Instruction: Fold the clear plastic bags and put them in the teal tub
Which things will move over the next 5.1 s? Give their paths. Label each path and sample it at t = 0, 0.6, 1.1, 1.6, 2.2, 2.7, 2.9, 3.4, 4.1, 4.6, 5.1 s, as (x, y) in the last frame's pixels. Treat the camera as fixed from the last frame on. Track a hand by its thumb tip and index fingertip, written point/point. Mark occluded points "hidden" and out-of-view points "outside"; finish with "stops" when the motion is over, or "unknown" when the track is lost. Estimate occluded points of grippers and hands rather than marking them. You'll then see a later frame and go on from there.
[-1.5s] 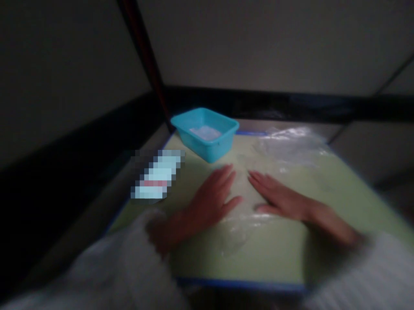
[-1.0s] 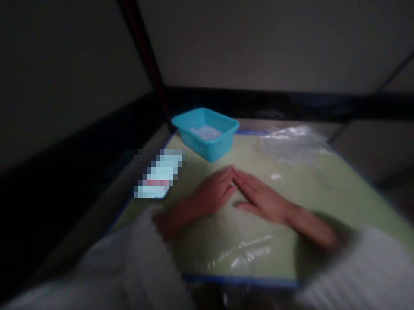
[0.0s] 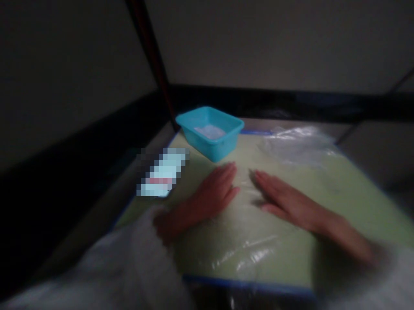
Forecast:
clear plastic bag: (246, 220) (245, 206) (247, 206) (248, 207) (249, 206) (244, 207) (244, 208) (246, 206) (245, 206) (244, 203) (244, 203)
left hand: (236, 189)/(236, 170) (260, 233)/(261, 200) (256, 254)/(259, 200) (254, 261)/(261, 201) (256, 223)/(253, 189) (239, 195)/(231, 174) (236, 194)/(228, 173) (235, 196)/(226, 173) (244, 210)/(234, 179) (231, 212)/(224, 176) (216, 229)/(221, 176)
right hand: (262, 210)/(254, 177) (252, 206)/(245, 176) (263, 220)/(253, 179) (292, 215)/(284, 171) (277, 187)/(270, 163) (245, 202)/(244, 179) (250, 200)/(251, 176) (271, 199)/(273, 171) (244, 197)/(242, 172) (221, 203)/(220, 178) (229, 222)/(229, 178)

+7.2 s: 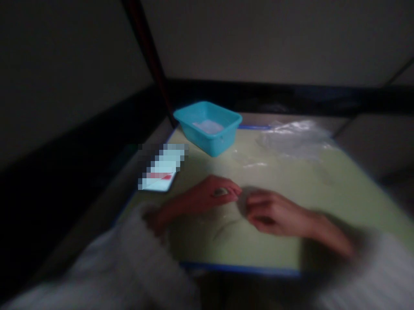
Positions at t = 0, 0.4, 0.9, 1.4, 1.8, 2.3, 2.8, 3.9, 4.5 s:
clear plastic bag: (243, 194) (244, 188) (246, 186) (246, 186) (246, 185) (246, 185) (247, 185) (250, 186) (251, 185)
left hand: (237, 197)/(241, 196) (236, 201)/(242, 186) (229, 195)/(238, 177) (232, 194)/(241, 183) (246, 211)/(257, 194) (245, 218)/(248, 189) (245, 225)/(249, 190) (248, 226)/(250, 185) (251, 238)/(259, 201)
right hand: (252, 222)/(258, 230) (251, 204)/(253, 210) (262, 207)/(265, 202) (263, 202)/(266, 203) (254, 207)/(253, 213) (250, 209)/(249, 216) (249, 212)/(249, 217) (299, 209)/(303, 206) (293, 218)/(297, 214)

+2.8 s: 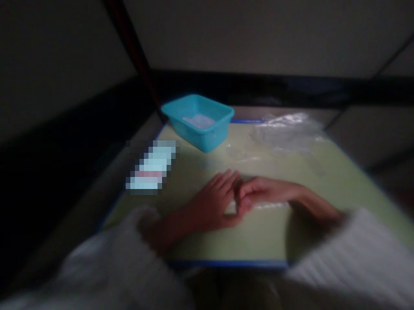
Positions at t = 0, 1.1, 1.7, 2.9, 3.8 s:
left hand: (239, 220)/(242, 185) (242, 220)/(243, 180) (245, 233)/(253, 195) (224, 159)/(227, 160) (230, 161)/(232, 155)
right hand: (242, 207)/(243, 212) (291, 202)/(296, 198) (286, 211)/(289, 206) (246, 213)/(232, 187) (246, 214)/(231, 187)

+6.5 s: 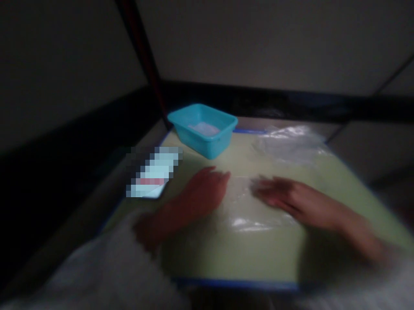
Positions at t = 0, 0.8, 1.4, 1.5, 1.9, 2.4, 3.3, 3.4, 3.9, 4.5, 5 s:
clear plastic bag: (245, 204) (241, 211) (236, 220) (236, 220) (238, 210) (244, 212) (249, 213) stops
left hand: (223, 188)/(231, 178) (224, 186)/(232, 175) (231, 192)/(241, 182) (234, 194)/(242, 183) (267, 270)/(268, 222) outside/(281, 248) (227, 177)/(227, 164) (230, 176)/(234, 167) (231, 163)/(242, 176) (234, 164)/(243, 177) (233, 159)/(248, 178)
right hand: (269, 204)/(252, 197) (261, 221)/(240, 216) (255, 249)/(227, 236) (255, 243)/(232, 232) (268, 182)/(259, 184) (259, 183)/(249, 180) (262, 180)/(252, 176) (262, 178)/(252, 176) (258, 174)/(254, 181) (253, 176)/(251, 189) (258, 257)/(262, 257)

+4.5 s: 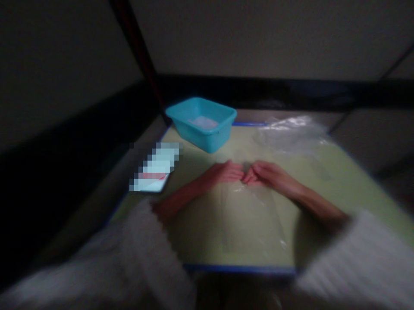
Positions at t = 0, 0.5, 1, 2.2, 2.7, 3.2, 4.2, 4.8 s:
clear plastic bag: (250, 207) (249, 204) (249, 206) hidden (252, 217) (250, 216) (250, 174) (246, 175)
right hand: (252, 167)/(252, 181) (258, 244)/(263, 244) (266, 247)/(268, 254) (275, 226)/(275, 229) (295, 292)/(279, 278) (289, 264)/(283, 275) (270, 165)/(265, 159) (265, 188)/(262, 154)

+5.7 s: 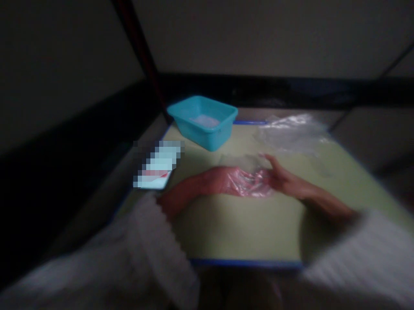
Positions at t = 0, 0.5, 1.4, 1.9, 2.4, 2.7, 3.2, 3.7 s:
left hand: (240, 168)/(252, 178) (242, 172)/(252, 178) (236, 179)/(237, 174) (230, 168)/(223, 150) (232, 161)/(225, 146) (226, 160)/(228, 148) (222, 160)/(226, 148) (220, 161)/(223, 150)
right hand: (263, 184)/(258, 156) (264, 184)/(258, 159) (260, 179)/(260, 153) (265, 168)/(268, 146) (260, 163)/(266, 147) (260, 162)/(265, 148) (261, 161)/(266, 149) (262, 163)/(267, 151)

